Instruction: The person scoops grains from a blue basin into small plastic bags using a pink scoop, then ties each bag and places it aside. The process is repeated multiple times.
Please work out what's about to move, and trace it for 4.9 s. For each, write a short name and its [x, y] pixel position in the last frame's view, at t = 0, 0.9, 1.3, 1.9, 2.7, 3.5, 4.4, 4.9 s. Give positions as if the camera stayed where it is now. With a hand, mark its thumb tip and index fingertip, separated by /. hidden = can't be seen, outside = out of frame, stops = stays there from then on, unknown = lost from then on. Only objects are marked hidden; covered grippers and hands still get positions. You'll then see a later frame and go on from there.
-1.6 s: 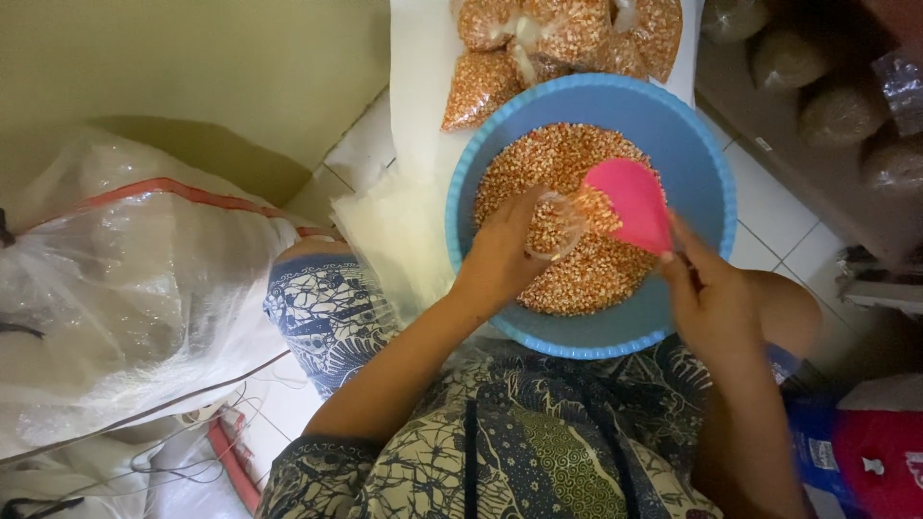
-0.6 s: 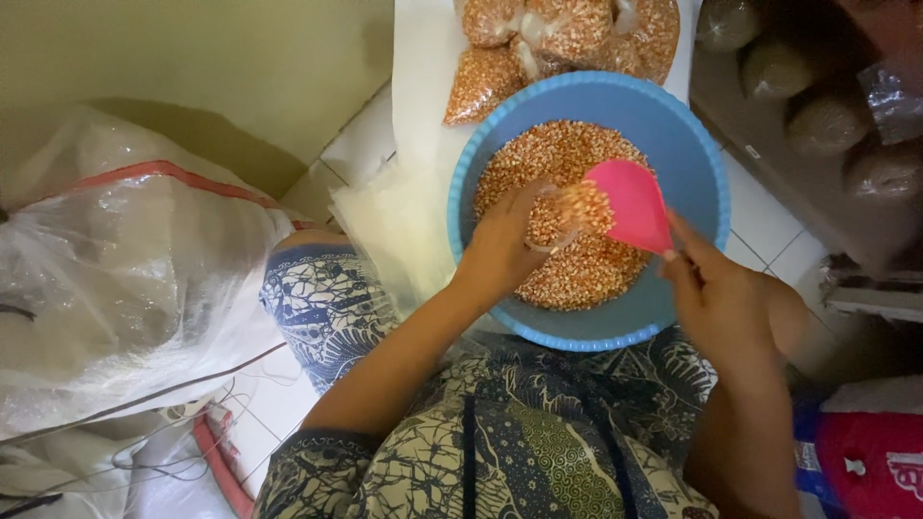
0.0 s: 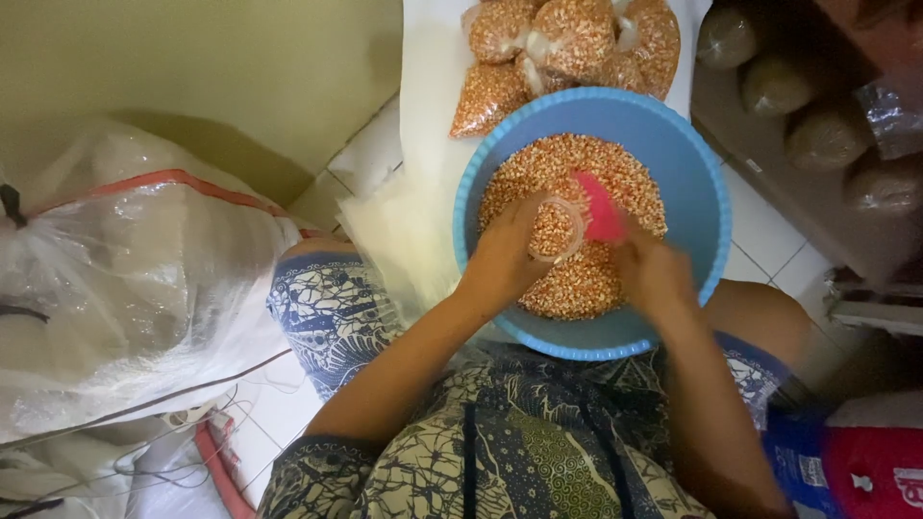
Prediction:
pink plastic scoop: [603, 216] [608, 224] [639, 215] [594, 255] [628, 215] [639, 219] [595, 237] [601, 211]
left hand: [559, 260]/[547, 194] [563, 260]/[548, 192] [554, 260]/[552, 195] [547, 263]/[548, 193] [553, 266]/[546, 193] [561, 270]/[548, 190] [584, 276]/[524, 181] [580, 279]/[528, 179]
right hand: [616, 253]/[610, 230] [624, 262]/[621, 249] [670, 267]/[677, 218] [619, 277]/[605, 243] [654, 269]/[654, 233] [650, 268]/[666, 222] [620, 292]/[625, 251] [613, 263]/[627, 223]

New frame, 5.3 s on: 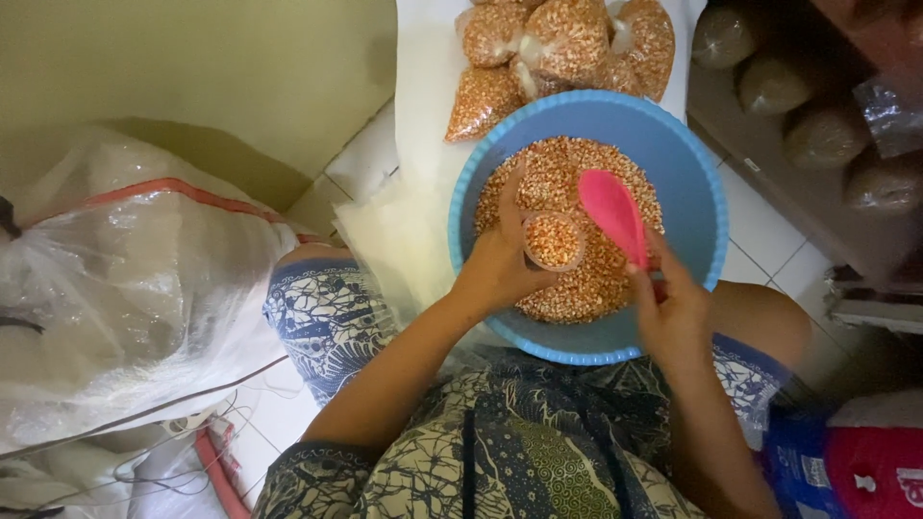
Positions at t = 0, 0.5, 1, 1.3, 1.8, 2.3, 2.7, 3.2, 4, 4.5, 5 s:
pink plastic scoop: [617, 219] [601, 232] [598, 229] [608, 223] [576, 250] [570, 247] [609, 221] [610, 220] [597, 209] stops
small clear plastic cup: [554, 242] [548, 242] [545, 244] [547, 245] [526, 262] [542, 256] [551, 252] [541, 253] [541, 253] hidden hidden
small clear plastic bag: hidden hidden hidden hidden hidden hidden hidden [396, 256] [355, 234] [505, 214] [504, 197]
left hand: [581, 284]/[526, 202] [579, 288]/[533, 201] [580, 274]/[534, 174] [561, 277]/[529, 171] [561, 283]/[527, 180] [566, 276]/[530, 190] [527, 279]/[551, 217] [399, 209]/[393, 187] [294, 189]/[305, 189] [525, 302]/[542, 294] [490, 270]/[499, 264]
right hand: [627, 275]/[643, 234] [620, 282]/[629, 248] [618, 280]/[629, 246] [628, 273]/[641, 236] [600, 292]/[602, 262] [592, 295]/[590, 263] [634, 272]/[635, 233] [629, 266]/[642, 229] [620, 278]/[632, 238] [566, 282]/[588, 227] [559, 278]/[559, 267]

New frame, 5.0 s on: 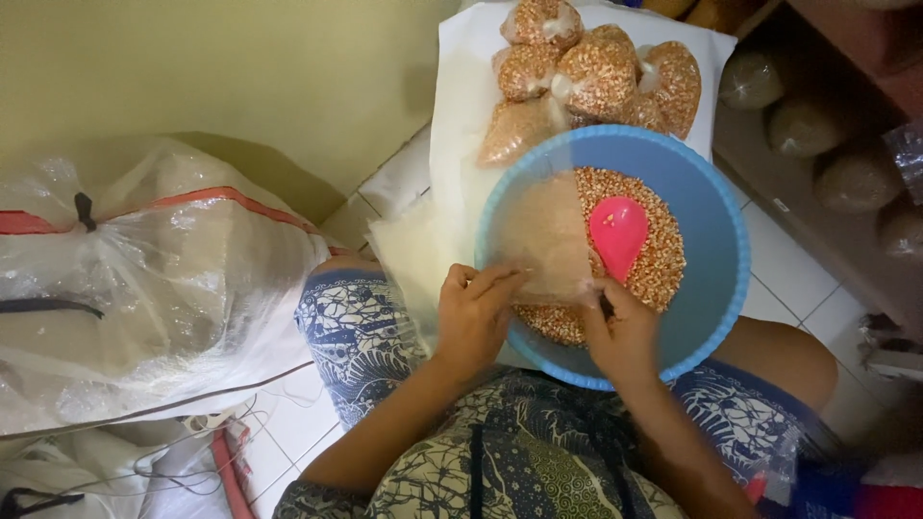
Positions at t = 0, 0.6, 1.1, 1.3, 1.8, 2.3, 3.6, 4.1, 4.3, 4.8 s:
small clear plastic cup: hidden hidden [572, 277] [630, 289] [654, 320] [636, 296] [629, 289] stops
small clear plastic bag: [534, 216] [530, 225] [521, 199] [546, 200] [579, 215] [559, 216] stops
left hand: [517, 282]/[526, 277] [515, 279]/[518, 288] [501, 263]/[517, 248] [531, 267]/[554, 245] [600, 301]/[628, 269] [589, 304]/[616, 268] [587, 302]/[611, 256] stops
right hand: [582, 296]/[582, 285] [596, 287]/[594, 266] [552, 307]/[584, 245] [608, 333]/[638, 259] [630, 345]/[678, 288] [612, 325]/[646, 262] [614, 317]/[667, 278] [608, 317]/[667, 280] stops

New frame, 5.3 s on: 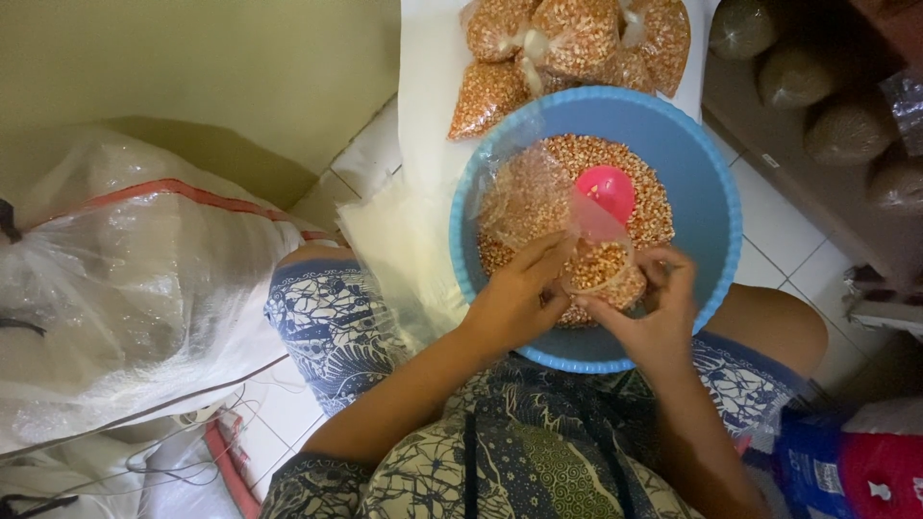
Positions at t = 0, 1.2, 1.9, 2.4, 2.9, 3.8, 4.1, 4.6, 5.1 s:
small clear plastic cup: [604, 272] [599, 272] [601, 270] [602, 268] [599, 265] [595, 261] [594, 260] [591, 256] [588, 247]
right hand: [578, 301]/[648, 256] [572, 300]/[632, 260] [572, 295]/[640, 253] [569, 298]/[641, 249] [565, 293]/[637, 240] [566, 283]/[615, 240] [563, 279]/[630, 224] [569, 277]/[626, 226] [566, 258]/[621, 213]

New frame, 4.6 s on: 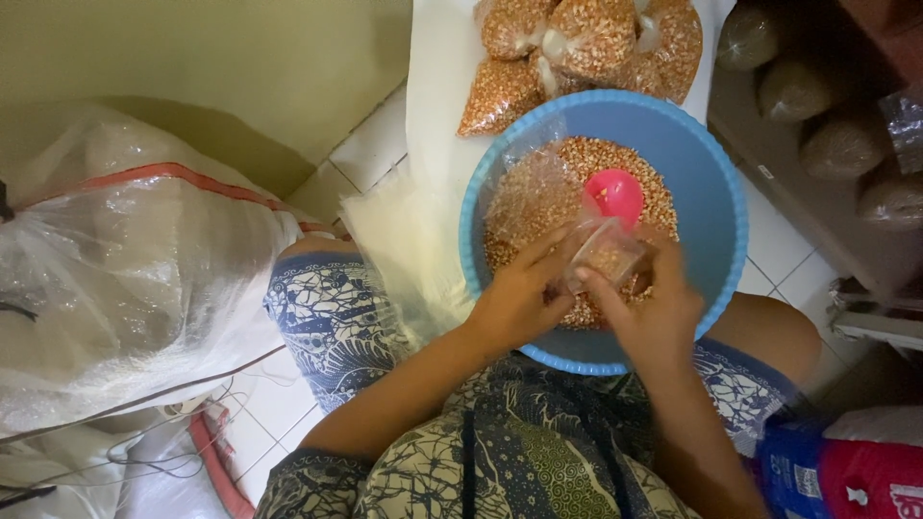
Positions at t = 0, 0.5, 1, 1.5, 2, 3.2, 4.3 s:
pink plastic scoop: [614, 200] [614, 200] [614, 200] [614, 200] [614, 200] [611, 218] [636, 215]
small clear plastic cup: [606, 255] [604, 246] [714, 257] [640, 259] [606, 272] [568, 248] [562, 236]
small clear plastic bag: [538, 196] [533, 193] [607, 196] [479, 251] [463, 260] stops
left hand: [568, 290]/[589, 229] [580, 282]/[590, 232] [588, 227]/[621, 141] [452, 313]/[363, 133] [447, 274]/[414, 192] [587, 276]/[559, 228] [575, 254]/[552, 196]
right hand: [583, 275]/[643, 226] [582, 256]/[639, 213] [710, 291]/[742, 207] [622, 290]/[658, 230] [575, 309]/[625, 235] [597, 284]/[623, 279] [670, 274]/[672, 241]

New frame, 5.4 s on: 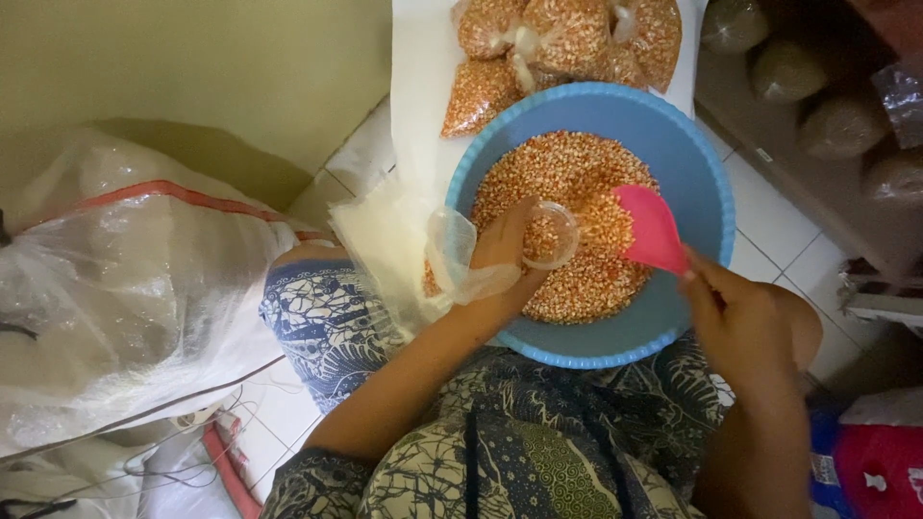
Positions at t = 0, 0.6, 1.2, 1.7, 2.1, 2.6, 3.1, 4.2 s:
pink plastic scoop: [648, 232] [617, 215] [633, 221] [608, 220] [614, 208] [633, 218] [638, 220] [613, 228]
left hand: [547, 260]/[534, 197] [560, 259]/[536, 200] [548, 259]/[532, 198] [568, 259]/[534, 196] [552, 260]/[534, 197] [551, 258]/[532, 194] [547, 262]/[534, 196] [568, 257]/[540, 197]
right hand: [691, 281]/[688, 244] [660, 272]/[660, 235] [671, 267]/[672, 235] [651, 281]/[653, 240] [646, 256]/[645, 275] [674, 274]/[679, 236] [685, 266]/[677, 233] [656, 280]/[654, 241]

